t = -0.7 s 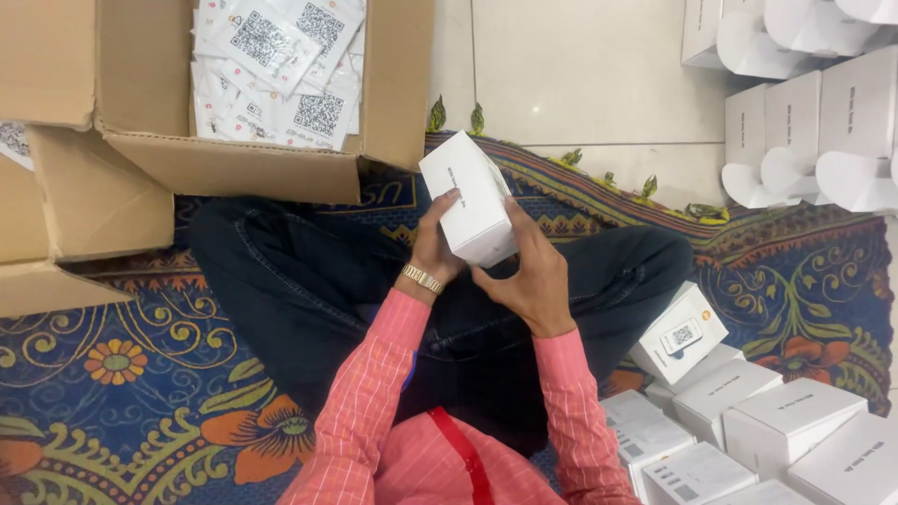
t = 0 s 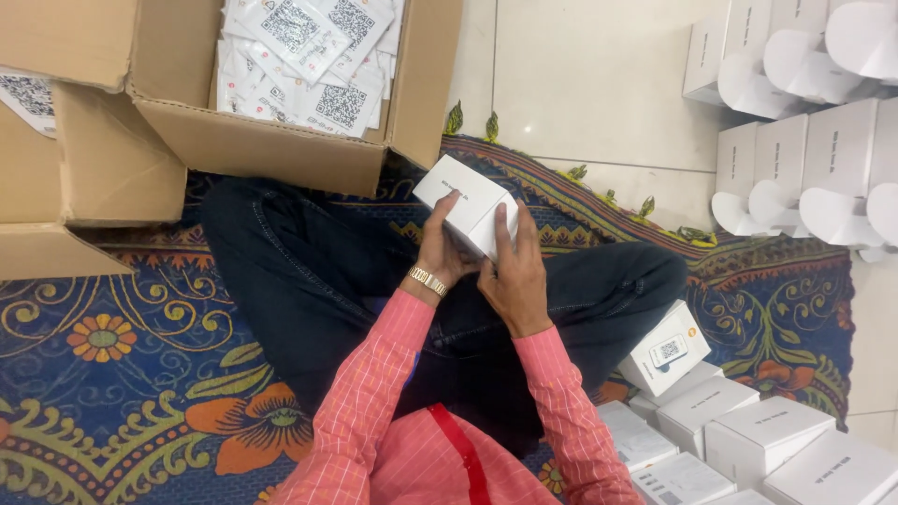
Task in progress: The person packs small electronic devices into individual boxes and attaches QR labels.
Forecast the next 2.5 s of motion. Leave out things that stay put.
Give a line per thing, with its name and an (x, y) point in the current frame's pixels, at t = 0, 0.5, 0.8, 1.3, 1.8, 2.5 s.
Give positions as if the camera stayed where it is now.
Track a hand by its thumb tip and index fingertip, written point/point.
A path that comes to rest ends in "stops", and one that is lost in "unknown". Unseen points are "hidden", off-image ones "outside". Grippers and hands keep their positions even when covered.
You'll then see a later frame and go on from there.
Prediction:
small white cardboard box: (466, 205) (470, 219) (470, 209) (470, 228) (471, 228) (483, 227)
left hand: (452, 196)/(480, 203) (451, 202)/(478, 215) (430, 187)/(473, 185) (474, 243)/(438, 166) (456, 260)/(440, 175) (457, 231)/(447, 234)
right hand: (492, 259)/(508, 203) (504, 254)/(503, 197) (518, 257)/(509, 213) (485, 215)/(483, 206) (480, 212)/(475, 203) (507, 213)/(506, 203)

